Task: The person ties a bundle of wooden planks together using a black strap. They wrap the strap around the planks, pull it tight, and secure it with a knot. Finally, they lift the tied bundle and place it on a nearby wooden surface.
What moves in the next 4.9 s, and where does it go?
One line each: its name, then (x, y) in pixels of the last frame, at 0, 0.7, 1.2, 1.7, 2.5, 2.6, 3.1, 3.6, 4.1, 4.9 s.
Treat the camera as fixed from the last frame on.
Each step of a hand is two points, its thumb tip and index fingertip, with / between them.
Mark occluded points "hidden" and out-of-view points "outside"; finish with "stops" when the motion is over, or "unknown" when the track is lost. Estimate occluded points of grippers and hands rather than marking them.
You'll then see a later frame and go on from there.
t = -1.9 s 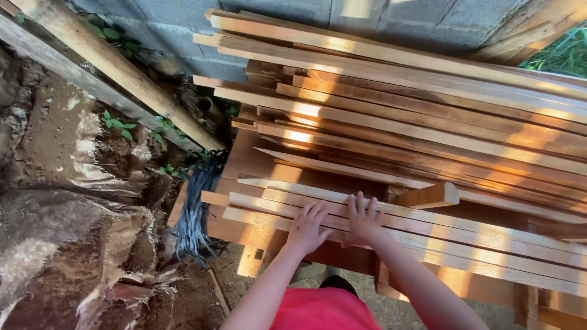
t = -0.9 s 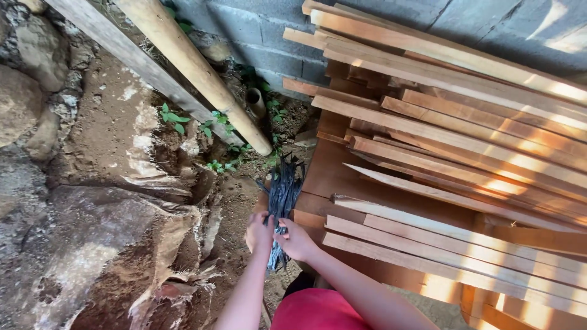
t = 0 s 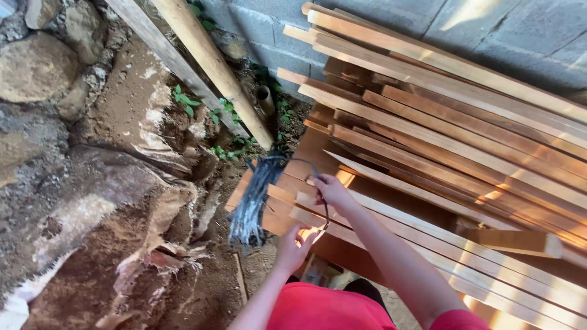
black strap: (324, 204) (428, 251) (416, 264) (436, 262) (451, 302) (448, 303) (449, 306) (448, 297) (432, 317) (435, 277)
left hand: (313, 237)/(310, 231) (413, 243)/(417, 249) (414, 243)/(418, 243) (428, 291)/(432, 300) (380, 268)/(391, 263) (378, 268)/(389, 264) (377, 268)/(386, 265) (375, 274)/(383, 272) (397, 292)/(399, 291) (390, 311)/(394, 312)
right hand: (314, 180)/(311, 181) (429, 253)/(421, 253) (439, 267)/(427, 258) (443, 226)/(432, 226) (412, 230)/(405, 230) (405, 231)/(400, 229) (404, 224)/(401, 234) (414, 225)/(416, 237) (454, 291)/(466, 268) (474, 289)/(470, 285)

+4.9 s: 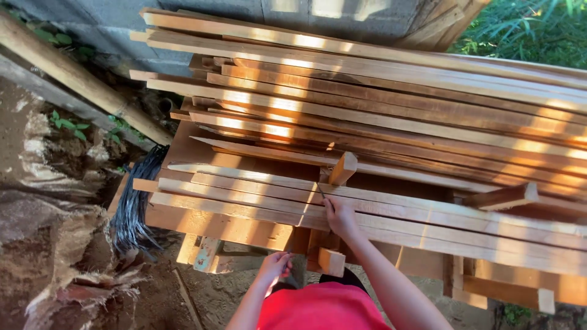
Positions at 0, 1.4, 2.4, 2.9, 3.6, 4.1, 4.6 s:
black strap: (307, 209) (320, 226) (311, 218) (309, 216) (288, 206) (299, 210) (293, 211)
left hand: (288, 255)/(293, 256) (304, 244)/(299, 259) (311, 213)/(309, 227) (307, 218)/(304, 233) (303, 216)/(296, 223) (299, 209)/(297, 225) (297, 211)/(295, 221)
right hand: (326, 203)/(326, 202) (319, 213)/(322, 216) (323, 202)/(321, 207) (315, 198)/(309, 191) (297, 197)/(291, 193) (309, 194)/(294, 185) (297, 180)/(287, 169)

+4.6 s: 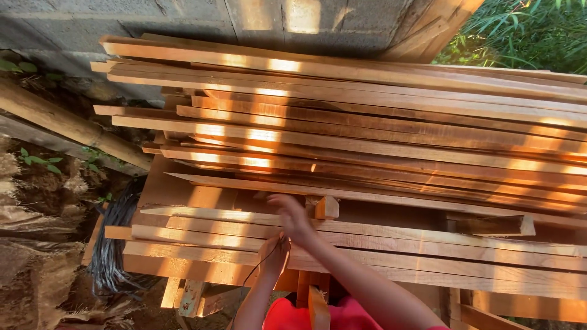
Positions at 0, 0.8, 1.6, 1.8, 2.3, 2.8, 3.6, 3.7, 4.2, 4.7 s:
black strap: (280, 244) (285, 245) (280, 223) (287, 231) (279, 231) (275, 225) (267, 218) (274, 218) (290, 229) (290, 230)
left hand: (286, 239)/(285, 248) (282, 234)/(283, 248) (283, 237)/(279, 252) (287, 234)/(285, 237) (285, 218)/(284, 235) (295, 245)/(288, 270) (302, 246)/(291, 264) (299, 235)/(287, 254) (291, 199)/(280, 213) (290, 206)/(283, 202)
right hand: (281, 216)/(270, 205) (293, 226)/(285, 218) (284, 213)/(282, 214) (282, 222)/(278, 225) (301, 222)/(292, 206) (286, 214)/(284, 212) (288, 216)/(286, 212) (289, 217)/(285, 212) (288, 222)/(292, 225) (288, 216)/(292, 224)

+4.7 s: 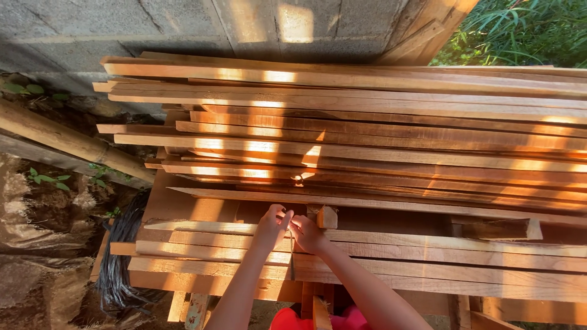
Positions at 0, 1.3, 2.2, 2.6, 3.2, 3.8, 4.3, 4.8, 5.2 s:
left hand: (292, 216)/(284, 212) (290, 230)/(292, 238) (285, 232)/(291, 237) (285, 232)/(291, 236) (286, 231)/(289, 238) (289, 226)/(288, 241) (294, 233)/(290, 245) (292, 229)/(293, 244) (295, 232)/(297, 244)
right hand: (290, 226)/(294, 233) (290, 224)/(289, 220) (291, 235)/(291, 230) (293, 232)/(291, 226) (297, 233)/(297, 231) (294, 206)/(288, 218) (292, 203)/(294, 213) (295, 219)/(297, 219) (296, 210)/(299, 218)

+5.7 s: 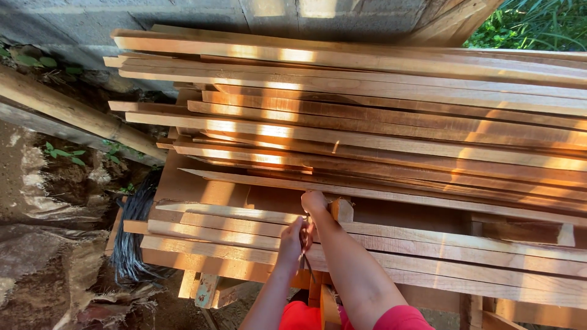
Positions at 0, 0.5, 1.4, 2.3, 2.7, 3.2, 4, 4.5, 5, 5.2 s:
left hand: (299, 218)/(307, 228) (303, 227)/(301, 226) (305, 224)/(300, 233) (311, 219)/(311, 234) (316, 218)/(309, 232) (307, 217)/(308, 229) (311, 219)/(311, 233) (310, 217)/(310, 228) (308, 222)/(309, 230) (307, 224)/(308, 233)
right hand: (308, 196)/(310, 200) (305, 204)/(308, 201) (309, 203)/(310, 207) (312, 206)/(314, 208) (310, 204)/(313, 207) (308, 186)/(305, 201) (303, 186)/(302, 200) (307, 207)/(309, 216) (304, 200)/(305, 209) (304, 205)/(310, 212)

